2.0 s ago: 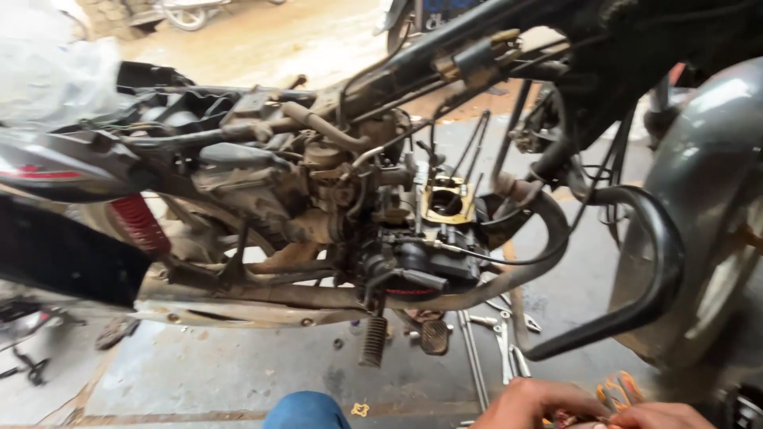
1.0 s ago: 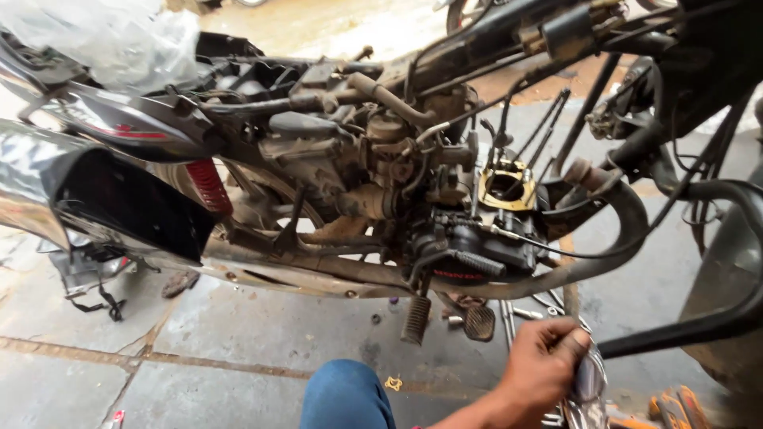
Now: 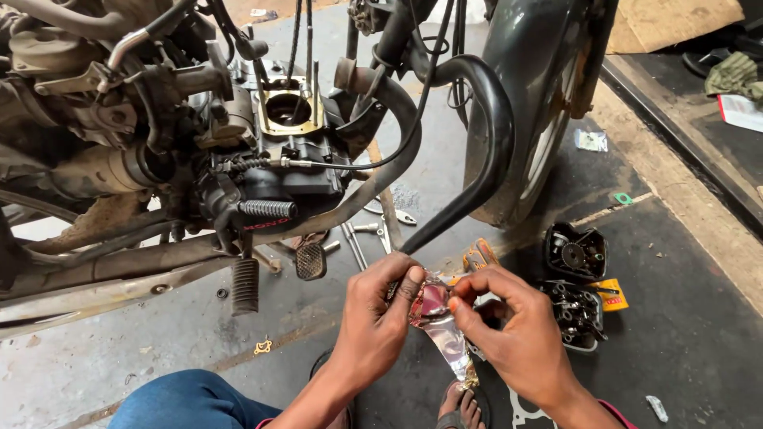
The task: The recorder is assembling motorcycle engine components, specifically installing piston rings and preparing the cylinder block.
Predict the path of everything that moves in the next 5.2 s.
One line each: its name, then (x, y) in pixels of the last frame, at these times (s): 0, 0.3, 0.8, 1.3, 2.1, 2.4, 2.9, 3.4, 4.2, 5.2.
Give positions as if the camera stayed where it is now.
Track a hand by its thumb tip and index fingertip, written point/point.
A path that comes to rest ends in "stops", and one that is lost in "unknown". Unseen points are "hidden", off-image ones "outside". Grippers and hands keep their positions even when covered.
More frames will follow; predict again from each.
shiny foil wrapper: (445, 331) (412, 332) hidden hidden hidden hidden hidden hidden hidden hidden
single thin piston ring: (432, 299) (454, 287) (456, 294) (458, 298) (459, 303) (460, 303) (464, 309) (464, 307) (453, 317) (453, 296)
left hand: (420, 269)/(416, 279) (417, 297)/(411, 295) (432, 288)/(442, 292) (437, 302)/(444, 308) (434, 291)/(442, 299) (434, 286)/(442, 297) (442, 293)/(459, 300) (442, 291)/(457, 315) (456, 334)/(467, 282) (442, 288)/(451, 299)
right hand: (453, 305)/(454, 294) (477, 292)/(474, 286) (479, 296)/(474, 286) (480, 296)/(473, 284) (478, 299)/(474, 277) (480, 296)/(476, 278) (479, 296)/(477, 279) (481, 295)/(479, 279) (484, 292)/(483, 277) (491, 287)/(490, 276)

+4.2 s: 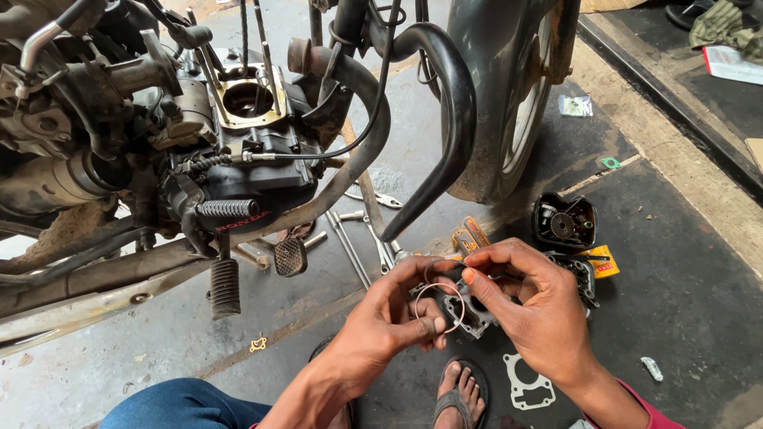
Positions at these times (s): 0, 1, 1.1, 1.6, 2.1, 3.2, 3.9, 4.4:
single thin piston ring: (439, 307) (438, 285) (438, 285) (444, 292) (428, 283) (399, 277) (420, 297) (456, 306)
pair of thin silver rings: (439, 307) hidden hidden hidden hidden (396, 278) (439, 299) (479, 311)
dark piston rings: (448, 274) (453, 278) (453, 279) (456, 282) (454, 283) (500, 291) hidden hidden
left hand: (442, 325)/(451, 269) (425, 278)/(437, 288) (425, 281)/(436, 289) (435, 296)/(442, 299) (421, 279)/(428, 281) (382, 285)/(386, 284) (425, 303)/(429, 306) (463, 314)/(466, 319)
right hand: (470, 278)/(468, 263) (477, 273)/(476, 261) (475, 274)/(473, 262) (477, 275)/(474, 265) (484, 280)/(484, 270) (506, 291)/(507, 288) (520, 271)/(518, 273) (497, 307)/(492, 295)

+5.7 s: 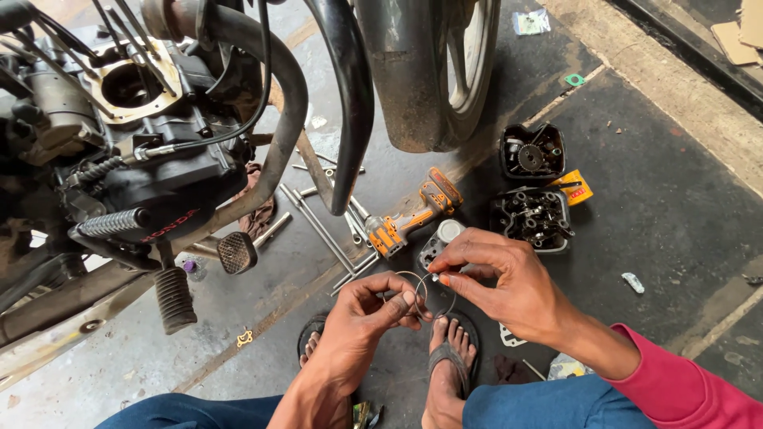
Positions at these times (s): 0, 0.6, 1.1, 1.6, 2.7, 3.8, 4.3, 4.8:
single thin piston ring: (407, 293) (403, 294) (395, 290) (377, 278) (383, 278) (481, 307) (495, 334) (487, 324)
pair of thin silver rings: (434, 296) (433, 296) (439, 297) (666, 380) (683, 409) hidden hidden hidden
left hand: (412, 294)/(419, 300) (406, 293)/(414, 301) (399, 291)/(407, 299) (369, 274)/(382, 277) (379, 277)/(390, 269) (474, 289)/(463, 276) (454, 239)/(445, 198) (466, 259)/(465, 222)
right hand: (448, 278)/(434, 267) (442, 281)/(437, 271) (449, 281)/(442, 270) (690, 366)/(679, 351) (728, 392)/(723, 371) (482, 303)/(478, 303) (510, 333)/(504, 327) (651, 376)/(640, 364)

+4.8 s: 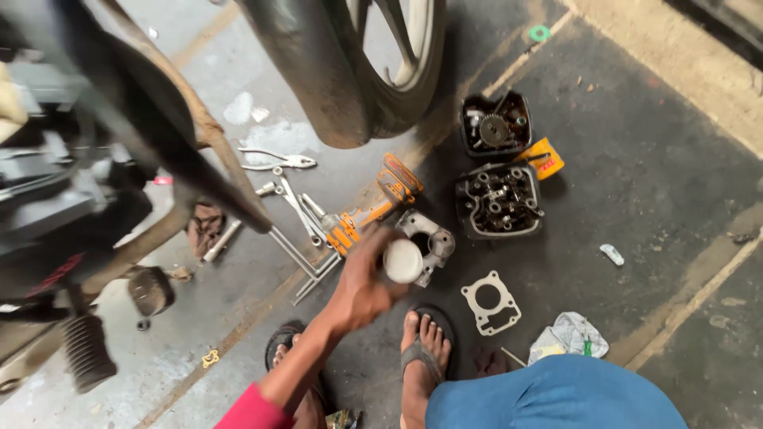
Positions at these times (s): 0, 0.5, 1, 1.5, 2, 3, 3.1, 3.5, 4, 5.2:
single thin piston ring: (456, 341) (425, 341) (362, 343) (322, 396) (316, 405) (316, 410) (318, 409) (331, 377) hidden (351, 374)
silver piston: (403, 261) outside outside outside outside outside outside (292, 424) (292, 421) outside
left hand: (412, 285)/(406, 241) outside/(329, 418) outside outside/(283, 404) outside/(278, 414) outside/(248, 407) outside/(248, 403) outside/(286, 384) outside/(279, 385) outside/(275, 390)

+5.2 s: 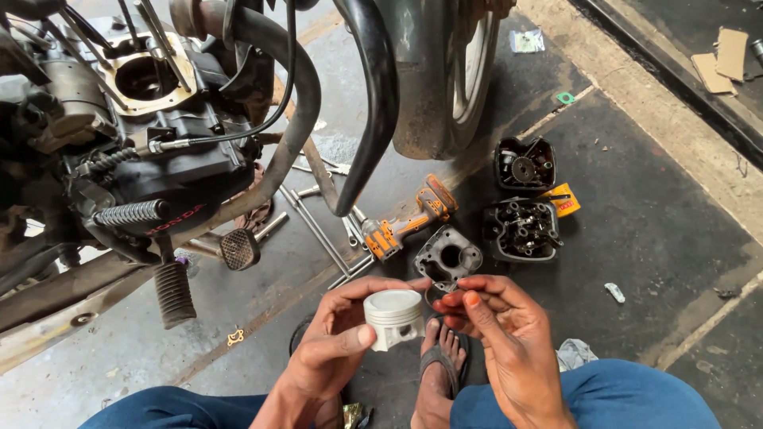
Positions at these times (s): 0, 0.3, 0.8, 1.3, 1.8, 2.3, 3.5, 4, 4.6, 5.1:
single thin piston ring: (446, 297) (444, 299) (445, 300) (457, 270) (453, 268) (431, 296) (424, 297) (431, 298) (436, 301) (448, 307)
silver piston: (395, 318) (399, 314) (400, 315) (405, 298) (422, 312) (418, 304) (412, 303) (418, 308) (414, 304) (436, 349)
left hand: (367, 333)/(408, 287) (374, 331)/(408, 287) (377, 337)/(408, 286) (409, 328)/(402, 272) (425, 343)/(409, 279) (420, 327)/(402, 287) (418, 326)/(403, 280) (426, 334)/(403, 283) (424, 330)/(397, 281) (439, 385)/(444, 295)
right hand: (474, 300)/(463, 285) (469, 298)/(456, 284) (468, 302)/(456, 291) (475, 295)/(478, 278) (468, 303)/(469, 288) (453, 328)/(452, 316) (440, 334)/(439, 323) (449, 329)/(450, 320) (463, 321)/(468, 314) (463, 308)/(468, 291)

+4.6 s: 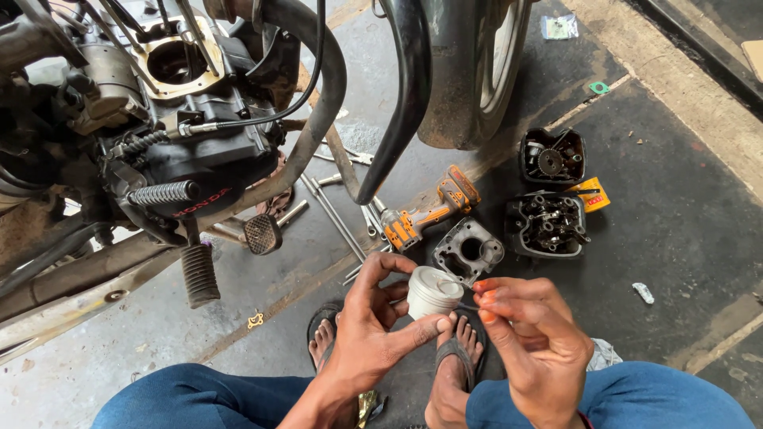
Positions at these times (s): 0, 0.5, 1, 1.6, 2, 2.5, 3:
single thin piston ring: (457, 292) (468, 299) (465, 323) (447, 311) (447, 311) (448, 315) (446, 305)
silver piston: (434, 294) (456, 340) (456, 337) (439, 314) (440, 314) (442, 319) (440, 312)
left hand: (444, 321)/(417, 271) (459, 376)/(466, 286) (461, 373)/(464, 316) (453, 344)/(442, 287) (452, 348)/(446, 290) (452, 355)/(453, 298) (453, 343)/(445, 282)
right hand: (484, 313)/(490, 306) (484, 301)/(489, 283) (471, 310)/(469, 294) (459, 333)/(461, 316) (460, 331)/(464, 318) (464, 333)/(472, 325) (475, 316)/(472, 300)

